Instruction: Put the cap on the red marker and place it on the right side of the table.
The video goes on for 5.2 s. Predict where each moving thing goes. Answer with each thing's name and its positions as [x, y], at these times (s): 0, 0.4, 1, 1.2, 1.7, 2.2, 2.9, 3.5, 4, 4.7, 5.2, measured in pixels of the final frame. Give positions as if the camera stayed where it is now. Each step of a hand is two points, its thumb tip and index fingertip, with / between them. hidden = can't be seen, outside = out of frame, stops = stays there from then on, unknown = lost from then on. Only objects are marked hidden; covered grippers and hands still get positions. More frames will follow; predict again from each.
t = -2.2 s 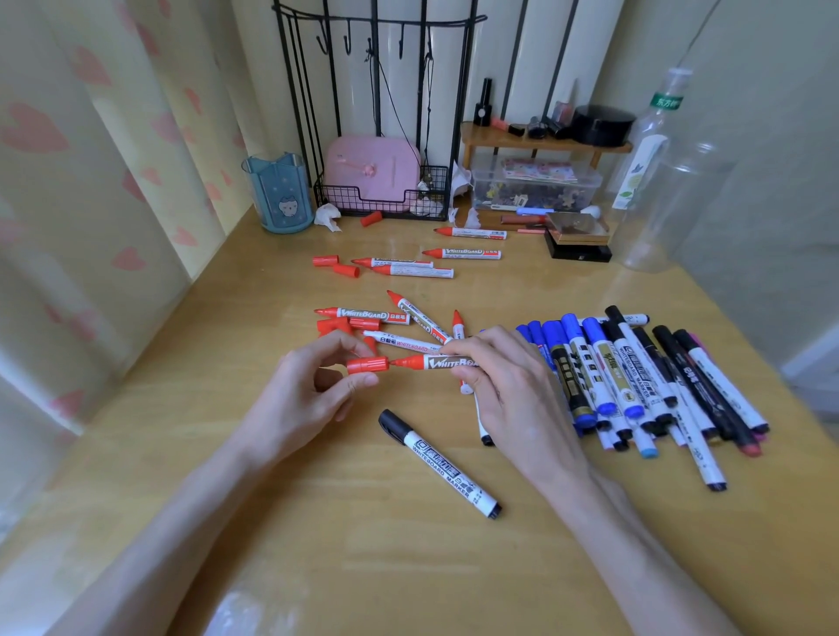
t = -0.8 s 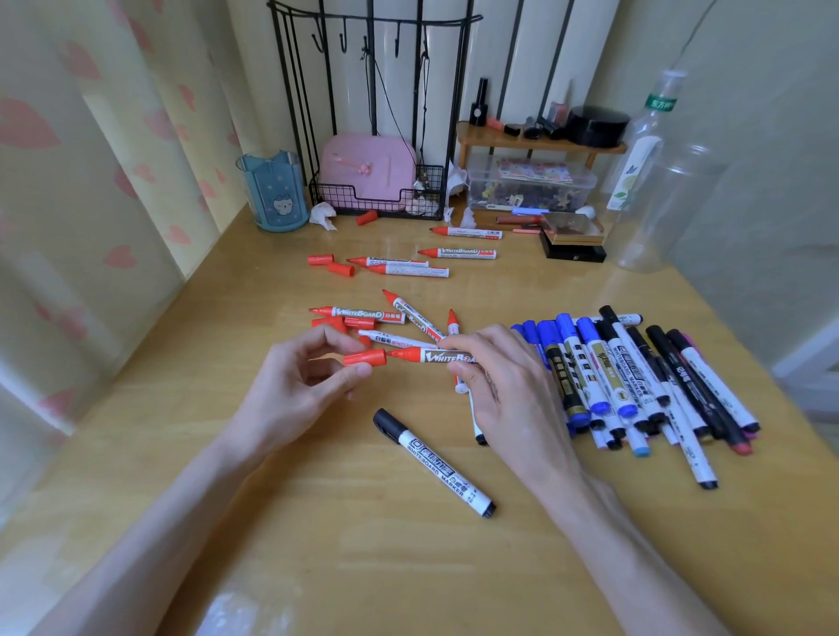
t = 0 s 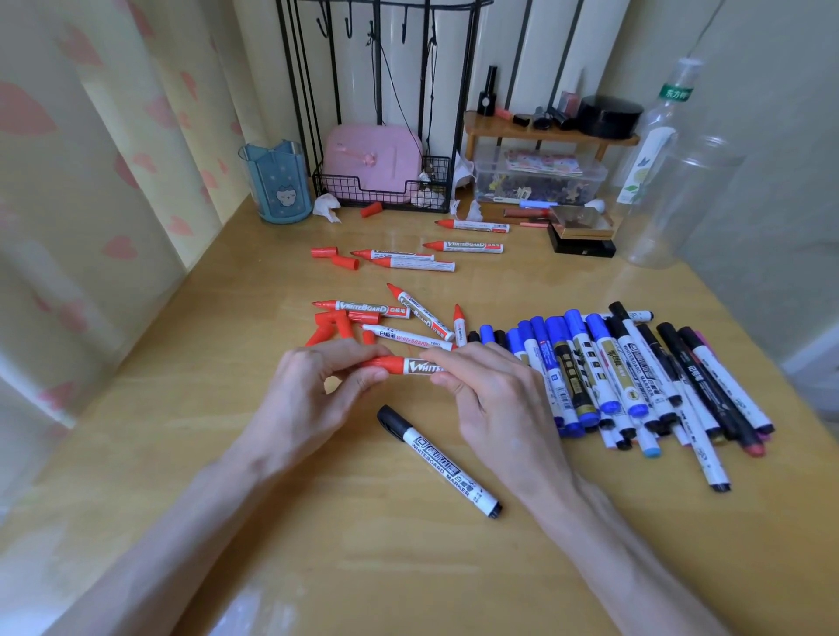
red whiteboard marker: [425, 367] [425, 369] [479, 367] [516, 355] hidden hidden hidden hidden hidden hidden hidden
red marker cap: [383, 365] [386, 365] [452, 338] [502, 325] hidden hidden hidden hidden hidden hidden hidden
slim white marker: [408, 337] [408, 337] [408, 337] [408, 337] [408, 337] [408, 337] [428, 335] [439, 344] [419, 356] [422, 353] [491, 347]
small red marker cap: [368, 337] [368, 337] [368, 337] [368, 337] [368, 337] [368, 337] [363, 353] [370, 347] [376, 356] [377, 341] [477, 315]
left hand: [383, 368]/[391, 359] [390, 367]/[396, 358] [383, 359]/[391, 335] [380, 360]/[393, 345] [371, 356]/[387, 347] [348, 364]/[339, 339] [363, 357]/[360, 341] [369, 354]/[366, 348] [376, 357]/[384, 352] [378, 343]/[390, 334] [403, 353]/[409, 320]
right hand: [449, 370]/[429, 350] [463, 376]/[430, 355] [464, 357]/[471, 346] [505, 340]/[521, 335] [482, 348]/[494, 337] [437, 360]/[443, 343] [445, 346]/[456, 341] [484, 346]/[461, 332] [474, 363]/[437, 344] [432, 361]/[439, 350] [476, 339]/[488, 336]

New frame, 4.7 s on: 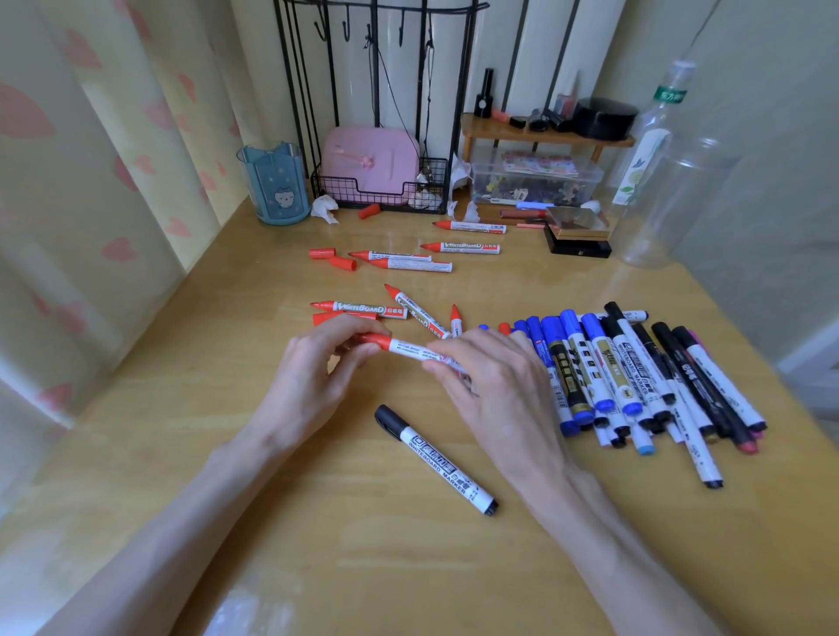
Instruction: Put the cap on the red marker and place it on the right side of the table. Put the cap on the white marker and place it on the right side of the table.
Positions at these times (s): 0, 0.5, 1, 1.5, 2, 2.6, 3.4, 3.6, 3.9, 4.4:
slim white marker: [419, 353] [487, 347] [523, 347] hidden hidden [522, 378] stops
small red marker cap: [375, 341] [473, 315] [515, 319] hidden hidden [509, 334] stops
red whiteboard marker: [417, 311] [417, 311] [417, 311] [417, 311] [417, 311] [410, 307] [444, 333] [444, 335] [444, 337] [430, 344]
red marker cap: [342, 322] [342, 322] [342, 322] [342, 322] [342, 322] [343, 324] [372, 337] [373, 337] [373, 338] [367, 342]
left hand: [376, 343]/[388, 334] [401, 352]/[407, 320] [410, 363]/[411, 338] [391, 347]/[398, 329] [339, 346]/[319, 327] [340, 336]/[322, 338] [358, 345]/[355, 334] [358, 346]/[354, 333] [358, 348]/[354, 335] [364, 345]/[364, 335]
right hand: [430, 361]/[436, 349] [474, 339]/[485, 336] [516, 331]/[531, 320] [474, 345]/[485, 336] [438, 355]/[458, 337] [426, 320]/[444, 318] [488, 337]/[465, 329] [488, 338]/[463, 329] [488, 339]/[465, 331] [464, 346]/[446, 334]

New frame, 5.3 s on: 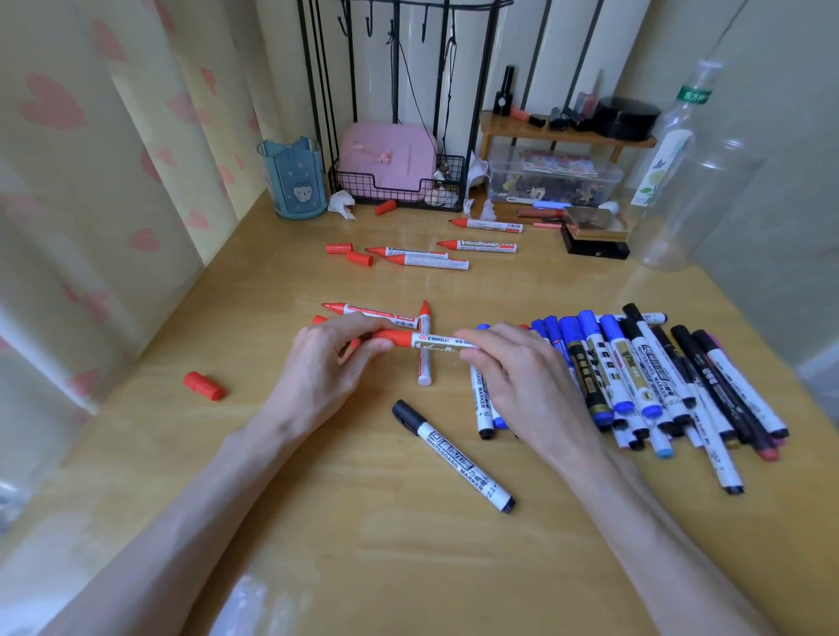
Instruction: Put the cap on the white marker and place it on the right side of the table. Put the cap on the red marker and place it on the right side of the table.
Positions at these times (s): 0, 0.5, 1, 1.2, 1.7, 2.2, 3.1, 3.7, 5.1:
red whiteboard marker: [437, 342] [498, 349] [517, 358] [517, 363] [519, 375] stops
red marker cap: [393, 337] [486, 322] [511, 334] stops
red whiteboard marker: [425, 351] [425, 351] [425, 351] [425, 351] [425, 351] [410, 325] [478, 330] [475, 331] [455, 349]
red marker cap: [203, 386] [203, 386] [203, 386] [203, 386] [127, 443] [274, 365] [406, 335] [399, 327] [411, 345]
left hand: [388, 341]/[392, 335] [396, 361]/[396, 328] [387, 356]/[389, 334] [342, 369]/[345, 345] [184, 423]/[196, 404] [308, 355]/[314, 347] [405, 342]/[405, 334] [395, 329]/[397, 327] [408, 348]/[418, 338]
right hand: [467, 350]/[456, 337] [486, 337]/[499, 336] [500, 337]/[513, 328] [441, 351]/[445, 340] [354, 363]/[357, 349] [406, 343]/[425, 323] [507, 345]/[488, 323] [512, 351]/[492, 324] [488, 359]/[464, 335]

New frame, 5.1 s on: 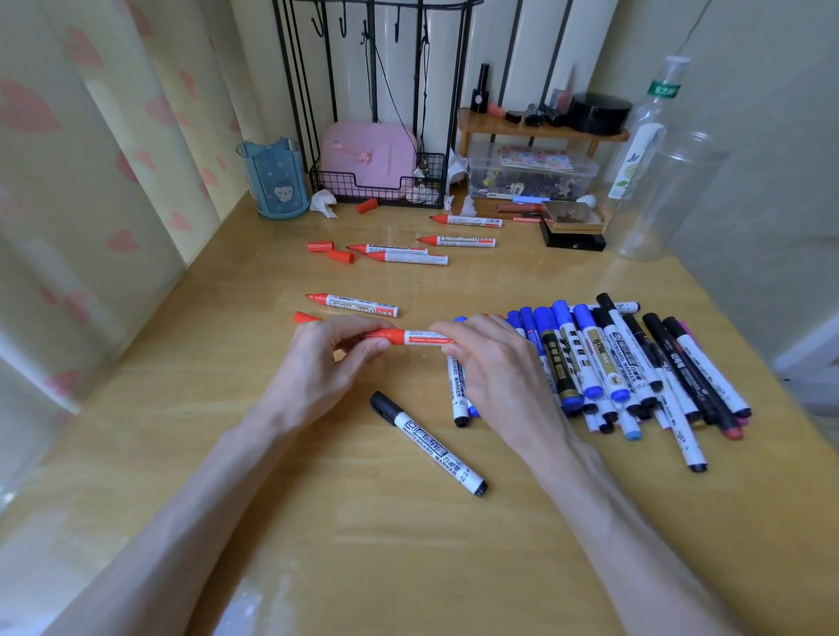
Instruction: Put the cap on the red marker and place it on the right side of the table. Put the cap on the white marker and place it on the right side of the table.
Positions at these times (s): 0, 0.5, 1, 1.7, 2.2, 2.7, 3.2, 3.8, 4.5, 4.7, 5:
red whiteboard marker: [426, 338] [441, 356] [476, 349] [474, 361] stops
red marker cap: [385, 337] [395, 341] [474, 323] stops
black-capped white marker: [429, 443] [429, 443] [429, 443] [428, 445] [478, 368] [513, 355] [483, 307] stops
red whiteboard marker: [354, 304] [354, 304] [354, 304] [354, 304] [354, 304] [354, 304] [354, 304] [354, 304] [401, 305] [409, 310] [402, 326]
red marker cap: [334, 349] [334, 349] [334, 349] [334, 349] [334, 349] [334, 349] [334, 349] [334, 349] [319, 328] [326, 330] [345, 336]
left hand: [384, 341]/[393, 331] [399, 342]/[408, 333] [390, 335]/[401, 315] [351, 313]/[359, 303] [357, 323]/[368, 310] [372, 328]/[391, 312] [324, 309]/[338, 289] [289, 357]/[318, 324] [319, 338]/[316, 333] [328, 340]/[323, 333] [343, 347]/[342, 340]
right hand: [463, 349]/[438, 326] [429, 356]/[441, 361] [465, 335]/[479, 330] [373, 418]/[398, 402] [455, 330]/[472, 343] [500, 308]/[522, 342] [411, 332]/[416, 333] [357, 321]/[368, 283] [434, 312]/[421, 300] [445, 316]/[432, 305] [435, 328]/[420, 320]

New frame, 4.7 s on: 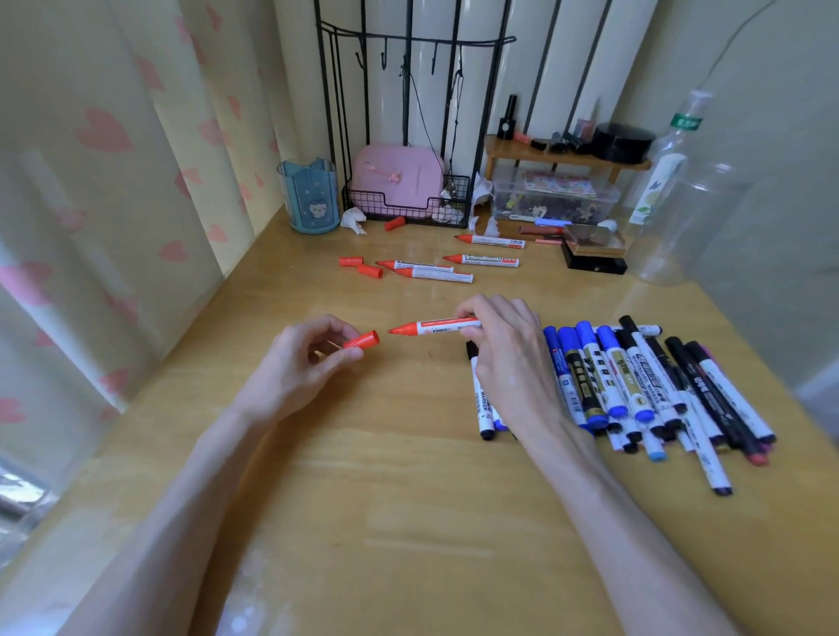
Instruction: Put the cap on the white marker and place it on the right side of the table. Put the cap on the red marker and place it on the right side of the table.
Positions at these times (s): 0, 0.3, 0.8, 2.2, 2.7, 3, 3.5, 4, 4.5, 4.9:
red whiteboard marker: [439, 325] [433, 340] [436, 351] hidden [540, 354] stops
red marker cap: [362, 341] [379, 348] [398, 350] hidden [533, 330] stops
red whiteboard marker: [434, 274] [434, 274] [434, 274] [434, 274] [434, 274] [421, 273] [420, 284] [436, 297] [483, 352] [471, 358]
red marker cap: [348, 332] [348, 332] [348, 332] [348, 332] [348, 330] [361, 296] [369, 293] [378, 319] [429, 352] [434, 355]
left hand: [362, 351]/[358, 344] [377, 358]/[375, 351] [396, 353]/[403, 350] [386, 345]/[390, 325] [354, 331]/[351, 324] [367, 299]/[361, 298] [374, 298]/[367, 300] [384, 326]/[382, 327] [435, 363]/[433, 354] [439, 361]/[438, 353]
right hand: [475, 332]/[464, 322] [466, 344]/[453, 335] [487, 364]/[457, 345] [480, 327]/[490, 322] [390, 312]/[401, 286] [419, 298]/[432, 265] [435, 288]/[435, 276] [465, 307]/[447, 291] [505, 361]/[492, 348] [496, 365]/[482, 350]

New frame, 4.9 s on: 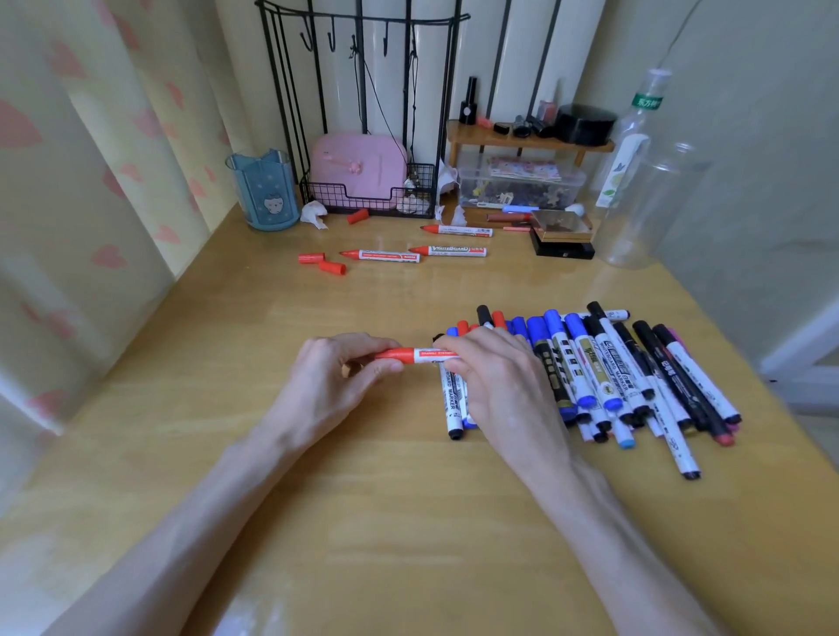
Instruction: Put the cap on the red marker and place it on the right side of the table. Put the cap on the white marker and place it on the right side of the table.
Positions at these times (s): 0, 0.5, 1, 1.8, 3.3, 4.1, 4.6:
red whiteboard marker: [434, 355] [442, 362] [530, 337] [523, 346] stops
red marker cap: [395, 355] [396, 350] [517, 310] [514, 320] stops
red whiteboard marker: [380, 256] [380, 256] [380, 256] [380, 256] [419, 299] [431, 346] [421, 351]
red marker cap: [332, 268] [332, 268] [332, 268] [332, 268] [352, 328] [378, 353] [379, 353]
left hand: [400, 361]/[400, 351] [404, 354]/[411, 339] [428, 365]/[427, 328] [351, 302]/[351, 278] [358, 337]/[359, 329] [386, 364]/[384, 353] [384, 359]/[387, 350]
right hand: [460, 361]/[445, 347] [433, 368]/[441, 358] [518, 330]/[533, 323] [386, 307]/[394, 284] [454, 315]/[433, 294] [470, 360]/[447, 342] [442, 355]/[430, 344]

